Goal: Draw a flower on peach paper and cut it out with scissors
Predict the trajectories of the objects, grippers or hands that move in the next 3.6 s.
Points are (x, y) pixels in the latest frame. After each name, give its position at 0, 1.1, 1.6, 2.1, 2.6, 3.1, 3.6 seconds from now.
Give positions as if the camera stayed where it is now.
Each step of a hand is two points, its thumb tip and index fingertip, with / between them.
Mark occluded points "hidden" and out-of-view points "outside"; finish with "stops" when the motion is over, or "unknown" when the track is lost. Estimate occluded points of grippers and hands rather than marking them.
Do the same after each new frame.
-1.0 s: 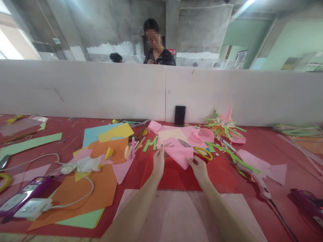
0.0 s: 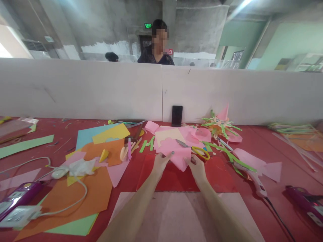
pink paper cone: (180, 157) (182, 151) (179, 149) (177, 148) (177, 138) (184, 145) (176, 129)
red and yellow scissors: (195, 151) (195, 151) (195, 149) (199, 142) (202, 149) (206, 147) hidden
left hand: (173, 153)/(171, 151) (178, 148)/(176, 149) (176, 148)/(174, 146) (175, 147)/(172, 144) (177, 138)/(174, 136) (187, 144)/(185, 143) (181, 130)/(178, 130)
right hand: (185, 158)/(185, 157) (194, 149)/(191, 148) (198, 156)/(194, 151) (202, 150)/(203, 146) (197, 147)/(199, 141) (197, 147)/(204, 141) unknown

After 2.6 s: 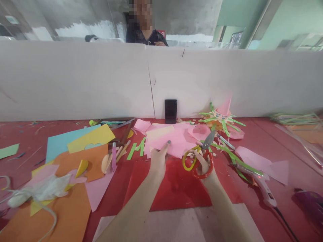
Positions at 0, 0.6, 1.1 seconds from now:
pink paper cone: (171, 143) (180, 149) (169, 132)
left hand: (171, 143)/(167, 139) (183, 150)/(180, 147) (175, 135)/(171, 132)

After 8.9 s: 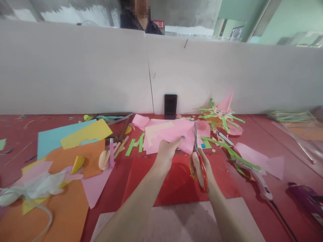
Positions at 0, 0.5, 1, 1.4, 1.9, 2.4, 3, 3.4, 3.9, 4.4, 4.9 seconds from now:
pink paper cone: (181, 135) (182, 136) (181, 136) (176, 132) (174, 132) (188, 146) (196, 139) (197, 139) (185, 147) (176, 142) (163, 140)
red and yellow scissors: hidden hidden (199, 155) (201, 146) (196, 153) (210, 157) stops
left hand: (185, 137)/(183, 137) (188, 138)/(185, 139) (185, 138)/(183, 138) (177, 134)/(177, 133) (167, 132)/(177, 131) (189, 147)/(187, 143) (188, 147)/(188, 143) (183, 141)/(185, 141) (176, 131)/(178, 129) (163, 126)/(165, 125) (163, 131)/(162, 128)

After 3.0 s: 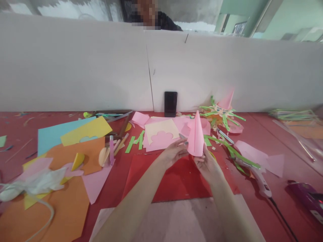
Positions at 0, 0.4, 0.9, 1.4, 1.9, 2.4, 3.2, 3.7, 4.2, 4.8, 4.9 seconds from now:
pink paper cone: (196, 137) (197, 137) (185, 145) (175, 140) (162, 138) (150, 130) (138, 126) (140, 127) (138, 126) (135, 126) (134, 127)
red and yellow scissors: (211, 155) (211, 155) (211, 155) (211, 155) (211, 155) (211, 155) (195, 149) (193, 149) (199, 136) (208, 136) (209, 135)
left hand: (188, 145)/(188, 141) (182, 139)/(185, 139) (175, 129)/(177, 127) (163, 124)/(164, 123) (162, 129)/(162, 126) (149, 126)/(145, 120) (143, 131)/(131, 122) (145, 135)/(131, 124) (143, 135)/(128, 125) (144, 130)/(123, 123) (144, 129)/(125, 121)
right hand: (203, 145)/(201, 145) (203, 146)/(203, 145) (194, 150)/(195, 152) (197, 147)/(195, 154) (190, 151)/(188, 154) (192, 150)/(190, 157) (198, 156)/(200, 151) (194, 154)/(195, 149) (201, 140)/(202, 136) (204, 137)/(206, 136) (202, 139)/(201, 138)

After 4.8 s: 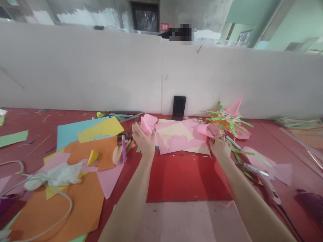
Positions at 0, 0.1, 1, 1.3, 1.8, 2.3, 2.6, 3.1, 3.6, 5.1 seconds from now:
full peach paper sheet: hidden hidden hidden hidden hidden (188, 147) (188, 147) (182, 145) (180, 143) (175, 141)
stack of pink and cut peach paper: (175, 135) (175, 135) (175, 135) (177, 133) (178, 133) (178, 132) (177, 132) (179, 131) (178, 130) (177, 129)
left hand: (154, 130)/(136, 123) (155, 129)/(139, 120) (181, 149)/(182, 141) (181, 148)/(182, 144) (180, 146)/(183, 148) (176, 145)/(182, 150) (177, 147)/(183, 146) (173, 141)/(179, 134) (164, 140)/(172, 130) (163, 134)/(165, 130)
right hand: (211, 141)/(213, 140) (210, 142)/(208, 141) (196, 150)/(191, 150) (198, 150)/(192, 148) (199, 151)/(193, 151) (197, 153)/(188, 151) (198, 153)/(190, 146) (188, 153)/(183, 150) (189, 150)/(187, 148) (191, 145)/(188, 139)

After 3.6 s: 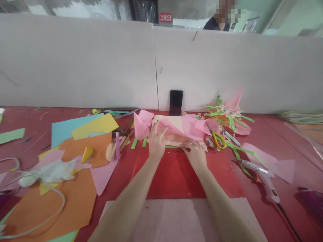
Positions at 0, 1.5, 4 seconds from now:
full peach paper sheet: (176, 140) (170, 138) (177, 167)
stack of pink and cut peach paper: (173, 126) (171, 126) (191, 126)
left hand: (159, 137)/(167, 127) (157, 131)/(159, 127) (161, 163)/(161, 154)
right hand: (185, 147)/(183, 145) (187, 142)/(184, 136) (201, 152)/(202, 147)

